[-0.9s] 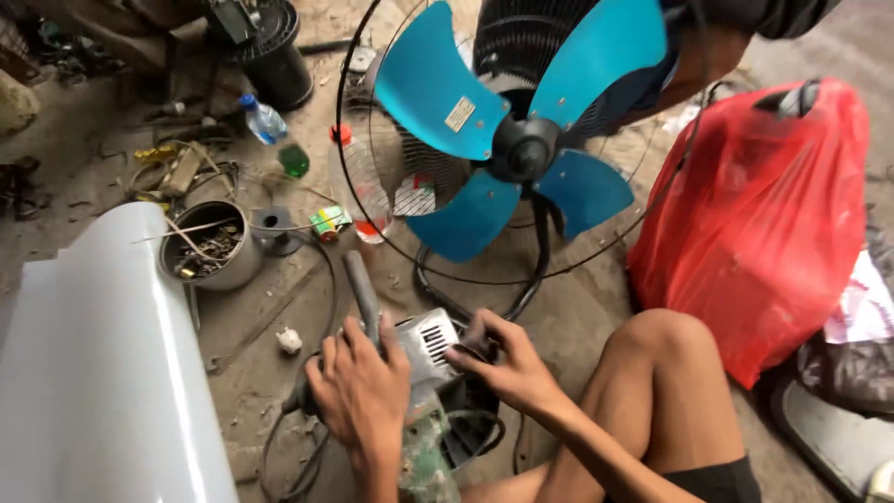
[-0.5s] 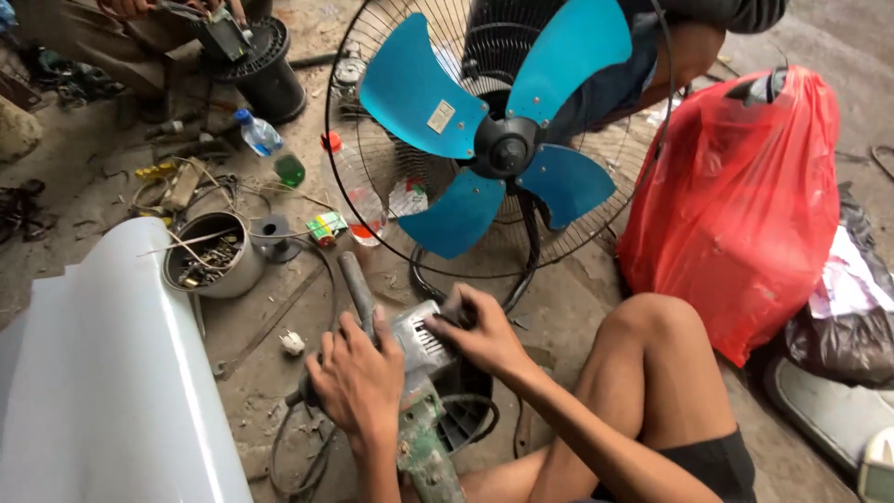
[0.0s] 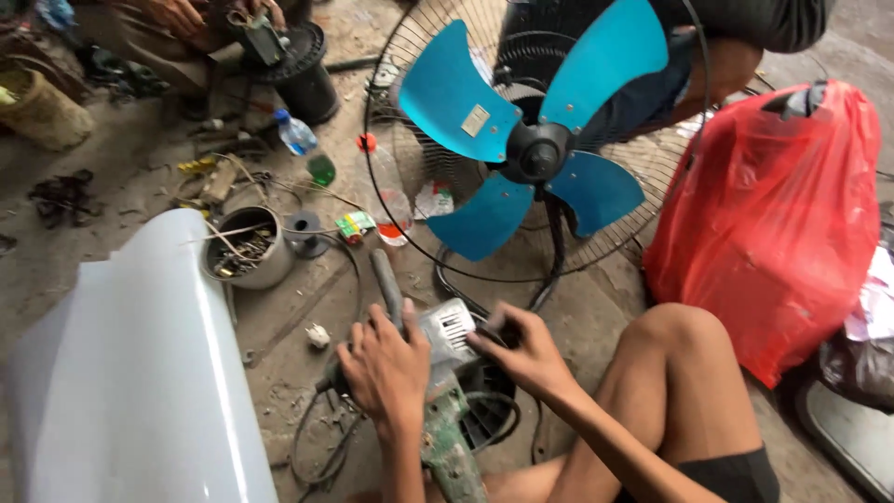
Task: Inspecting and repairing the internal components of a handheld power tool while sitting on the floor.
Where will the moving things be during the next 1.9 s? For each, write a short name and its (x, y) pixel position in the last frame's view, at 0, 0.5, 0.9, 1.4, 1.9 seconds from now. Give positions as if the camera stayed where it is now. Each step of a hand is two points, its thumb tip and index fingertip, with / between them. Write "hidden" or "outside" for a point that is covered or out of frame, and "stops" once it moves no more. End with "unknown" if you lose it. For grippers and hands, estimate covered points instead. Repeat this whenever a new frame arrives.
right hand: (472, 340)/(491, 344) (463, 324)/(473, 317) (462, 328)/(470, 319) (461, 326)/(475, 322) (462, 340)/(478, 331)

